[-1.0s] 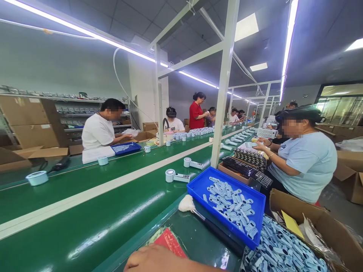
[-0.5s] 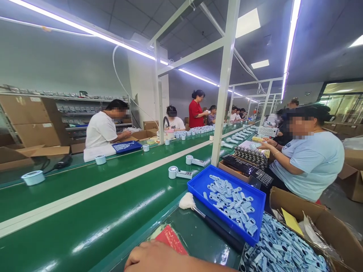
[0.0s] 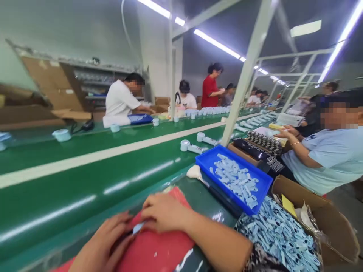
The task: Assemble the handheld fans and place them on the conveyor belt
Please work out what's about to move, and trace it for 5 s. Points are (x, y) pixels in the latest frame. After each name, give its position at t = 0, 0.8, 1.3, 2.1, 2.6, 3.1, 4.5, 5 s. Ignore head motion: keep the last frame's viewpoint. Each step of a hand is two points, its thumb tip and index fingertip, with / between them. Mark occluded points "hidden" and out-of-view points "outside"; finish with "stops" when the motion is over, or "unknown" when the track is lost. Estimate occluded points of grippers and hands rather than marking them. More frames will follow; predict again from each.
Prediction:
light blue handheld fan: hidden hidden outside outside outside outside (126, 169) (126, 169)
small light blue fan cover: (138, 227) (139, 239) (137, 237) (131, 242) (127, 259) outside hidden hidden
right hand: (138, 232)/(138, 223) (145, 234)/(138, 238) (143, 233)/(136, 238) (139, 242)/(138, 243) (131, 260)/(134, 256) outside/(128, 260) (208, 167)/(211, 168) (185, 187)/(186, 186)

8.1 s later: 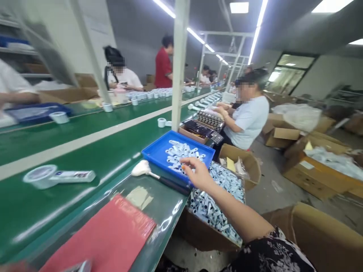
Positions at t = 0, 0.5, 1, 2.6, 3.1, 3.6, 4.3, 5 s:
black sheet of round stickers: (204, 131) (204, 131) (214, 133) (211, 115) (200, 129) (193, 135) stops
right hand: (183, 166)/(180, 161) (213, 136)/(211, 138) (211, 141)/(213, 143) (209, 124)/(208, 126) (206, 132)/(205, 134) (183, 172)/(180, 166) outside outside

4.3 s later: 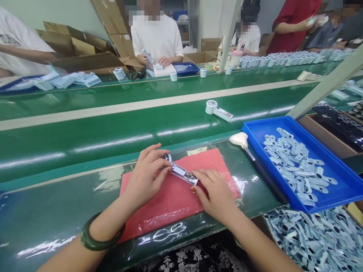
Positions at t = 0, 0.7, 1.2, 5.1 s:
light blue handheld fan: (180, 171) (180, 172) (180, 172) (216, 114)
left hand: (167, 166)/(171, 168) (170, 164)/(172, 168) (172, 164)/(172, 168) (118, 164)/(128, 158)
right hand: (195, 186)/(190, 173) (194, 186)/(189, 173) (194, 186)/(190, 174) (265, 137)/(260, 135)

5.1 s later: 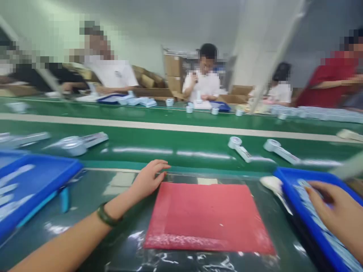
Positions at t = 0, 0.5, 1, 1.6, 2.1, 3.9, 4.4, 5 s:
light blue handheld fan: (84, 143) (83, 140) (120, 143) (214, 204) (219, 201) hidden (208, 145) (208, 145)
light blue handheld fan: (22, 141) (22, 141) (22, 141) (22, 141) (22, 141) hidden hidden (185, 187)
small light blue fan cover: (304, 185) (261, 198) (223, 209) (215, 200) (209, 202) hidden hidden hidden
small light blue fan cover: hidden hidden hidden hidden hidden hidden (247, 188) (238, 204)
left hand: (163, 172)/(169, 169) (85, 142)/(84, 141) (121, 146)/(117, 145) (203, 209)/(206, 196) (205, 200)/(206, 201) unknown

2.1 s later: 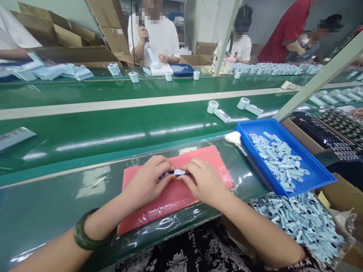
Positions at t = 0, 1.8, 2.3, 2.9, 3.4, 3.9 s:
light blue handheld fan: (169, 175) hidden (166, 114) stops
light blue handheld fan: (11, 139) hidden hidden (158, 165) (163, 180) (171, 183)
small light blue fan cover: hidden hidden (213, 150) (206, 165) (174, 177) (177, 182)
right hand: (182, 174)/(182, 174) (256, 140)/(251, 136) (216, 151)/(213, 146) (211, 168)/(208, 167) (179, 177)/(179, 177) (178, 183)/(177, 176)

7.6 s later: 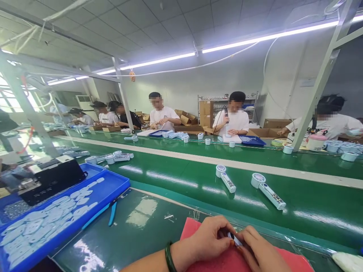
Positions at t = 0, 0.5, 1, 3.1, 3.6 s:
left hand: (228, 245)/(236, 238) (229, 248)/(237, 241) (233, 249)/(238, 242) (235, 253)/(238, 247) (234, 254)/(239, 247)

